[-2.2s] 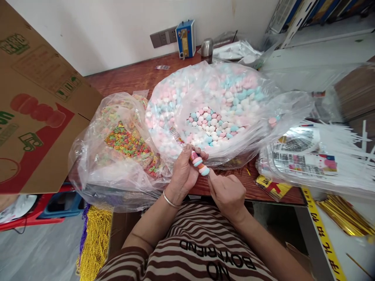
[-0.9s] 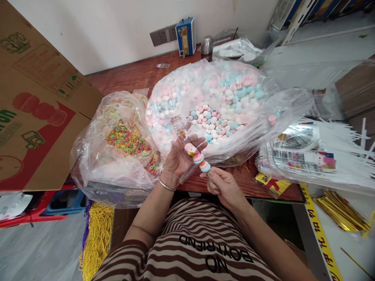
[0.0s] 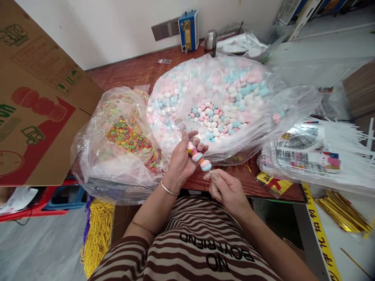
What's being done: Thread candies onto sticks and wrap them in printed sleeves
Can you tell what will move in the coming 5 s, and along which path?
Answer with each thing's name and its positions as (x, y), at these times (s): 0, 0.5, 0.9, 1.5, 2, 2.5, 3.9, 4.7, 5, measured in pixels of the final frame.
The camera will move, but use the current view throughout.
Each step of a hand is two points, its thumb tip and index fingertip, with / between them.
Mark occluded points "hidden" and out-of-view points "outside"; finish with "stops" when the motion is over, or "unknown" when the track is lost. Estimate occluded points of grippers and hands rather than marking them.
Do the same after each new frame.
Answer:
candy skewer on a white stick: (203, 162) (206, 158) (207, 160) (206, 160) (203, 155) (204, 162) (198, 180) (195, 172) (196, 174)
clear printed candy sleeve: (187, 138) (189, 137) (190, 135) (194, 135) (187, 133) (188, 143) (203, 153) (203, 148) (206, 149)
left hand: (185, 128)/(196, 132) (194, 133)/(198, 133) (194, 133)/(199, 140) (196, 136)/(204, 145) (187, 133)/(198, 134) (188, 134)/(193, 142) (207, 162)/(211, 161) (202, 163)/(208, 153) (203, 167)/(210, 155)
right hand: (213, 174)/(205, 179) (213, 173)/(212, 171) (216, 168)/(211, 176) (212, 167)/(209, 175) (213, 173)/(208, 167) (210, 177)/(207, 169) (206, 167)/(205, 170) (203, 161)/(202, 163) (206, 162)/(206, 166)

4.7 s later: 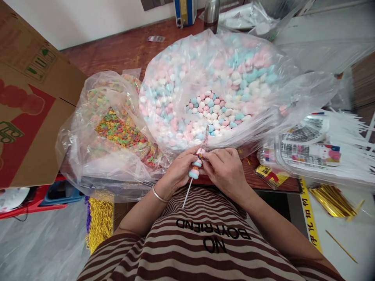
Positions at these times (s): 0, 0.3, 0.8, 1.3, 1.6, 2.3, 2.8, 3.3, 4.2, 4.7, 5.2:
clear printed candy sleeve: (204, 144) (207, 145) (204, 146) (205, 144) (202, 141) (200, 137) (198, 139) (197, 137) stops
left hand: (203, 161)/(209, 149) (204, 164)/(211, 151) (204, 163)/(199, 157) (199, 161)/(201, 159) (199, 155)/(199, 155) (199, 152)/(198, 154) (198, 157)/(198, 160) (198, 154)/(198, 158) (197, 154)/(197, 159) (195, 156)/(194, 161) (198, 156)/(195, 162)
right hand: (204, 158)/(203, 160) (207, 158)/(207, 162) (206, 156)/(208, 161) (205, 153)/(206, 158) (205, 152)/(207, 157) (206, 154)/(202, 159) (203, 157)/(205, 162) (202, 155)/(201, 156) (200, 155)/(196, 156) stops

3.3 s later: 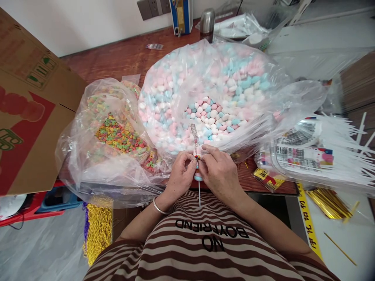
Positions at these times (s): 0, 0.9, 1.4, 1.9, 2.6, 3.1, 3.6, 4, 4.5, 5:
candy skewer on a white stick: (198, 172) (197, 172) (196, 172) (197, 172) (197, 159) (193, 158) (192, 160) (194, 156) (198, 155) (194, 163)
clear printed candy sleeve: (196, 143) (197, 142) (192, 142) (194, 142) (180, 131) (166, 141) (172, 137) (170, 136) (176, 130) (174, 135)
left hand: (196, 159)/(197, 163) (196, 159)/(196, 164) (194, 161)/(193, 166) (197, 161)/(194, 167) (178, 150)/(182, 153) (166, 126)/(174, 133) (172, 126)/(181, 134) (186, 131)/(179, 128) (182, 129)/(190, 134) (166, 118)/(176, 128)
right hand: (201, 160)/(200, 161) (199, 160)/(195, 161) (200, 163)/(195, 161) (200, 162)/(195, 163) (203, 171)/(201, 176) (205, 171)/(202, 167) (202, 173)/(199, 176) (203, 170)/(200, 165) (203, 166)/(202, 169) (203, 173)/(197, 184)

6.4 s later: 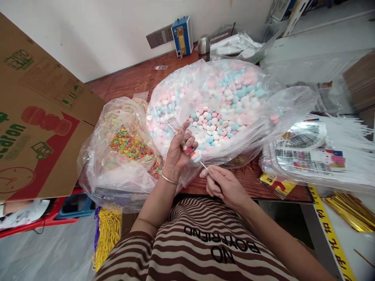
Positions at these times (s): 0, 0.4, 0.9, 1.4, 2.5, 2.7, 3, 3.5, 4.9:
candy skewer on a white stick: (195, 155) (196, 157) (200, 153) (201, 156) (203, 159) stops
clear printed candy sleeve: (180, 133) (184, 137) (187, 138) (185, 139) (180, 139) (179, 142) (179, 141) (183, 141) (186, 140)
left hand: (182, 126)/(186, 126) (181, 120)/(187, 130) (182, 125)/(193, 132) (191, 135)/(193, 139) (187, 134)/(189, 133) (182, 134)/(187, 139) (186, 133)/(191, 140) (186, 134)/(194, 143) (191, 138)/(195, 143)
right hand: (209, 169)/(204, 178) (205, 175)/(199, 172) (210, 165)/(203, 173) (209, 170)/(207, 173) (213, 170)/(210, 177) (213, 172)/(210, 178) (212, 173)/(210, 179) (214, 173)/(210, 174) (210, 172)/(206, 170)

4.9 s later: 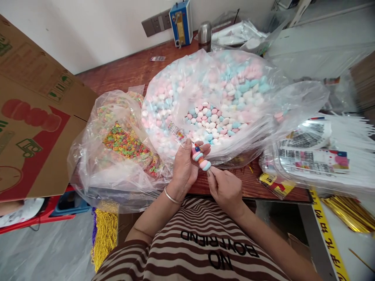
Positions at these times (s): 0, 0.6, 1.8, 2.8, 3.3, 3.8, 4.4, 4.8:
candy skewer on a white stick: (202, 161) (204, 159) (202, 158) (200, 158) (196, 162) (201, 155) (193, 161) (204, 150)
clear printed candy sleeve: (184, 139) (186, 138) (187, 143) (187, 144) (184, 141) (186, 140) (183, 144) (194, 132)
left hand: (190, 137)/(193, 143) (190, 139)/(202, 148) (185, 130)/(190, 135) (190, 134)/(195, 145) (183, 132)/(188, 136) (198, 136)/(201, 145) (178, 129)/(183, 129) (194, 138)/(196, 134)
right hand: (209, 173)/(205, 171) (211, 165)/(208, 174) (212, 169)/(210, 174) (208, 173)/(203, 165) (206, 174)/(199, 183) (205, 167)/(205, 174) (205, 176)/(199, 184) (211, 170)/(206, 171)

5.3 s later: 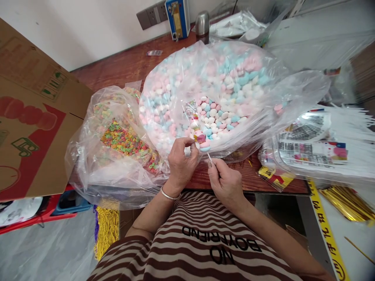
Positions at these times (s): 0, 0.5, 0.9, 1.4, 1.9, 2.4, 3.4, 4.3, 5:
candy skewer on a white stick: (203, 143) (206, 146) (204, 147) (200, 152) (202, 152) (203, 143) (210, 147) (213, 147) (215, 148)
clear printed candy sleeve: (195, 123) (196, 128) (193, 128) (190, 139) (193, 137) (196, 124) (221, 131) (218, 129) (222, 133)
left hand: (192, 144)/(194, 143) (200, 153)/(206, 153) (193, 142)/(189, 133) (188, 126)/(195, 136) (200, 137)/(207, 140) (207, 146)/(207, 137) (214, 149)/(213, 136) (217, 148)/(217, 150) (217, 147)/(214, 141)
right hand: (210, 164)/(205, 164) (211, 166)/(206, 163) (212, 168)/(204, 162) (208, 169)/(203, 155) (210, 167)/(202, 154) (210, 163)/(206, 169) (215, 151)/(213, 153) (219, 149)/(217, 150) (220, 152)/(222, 157)

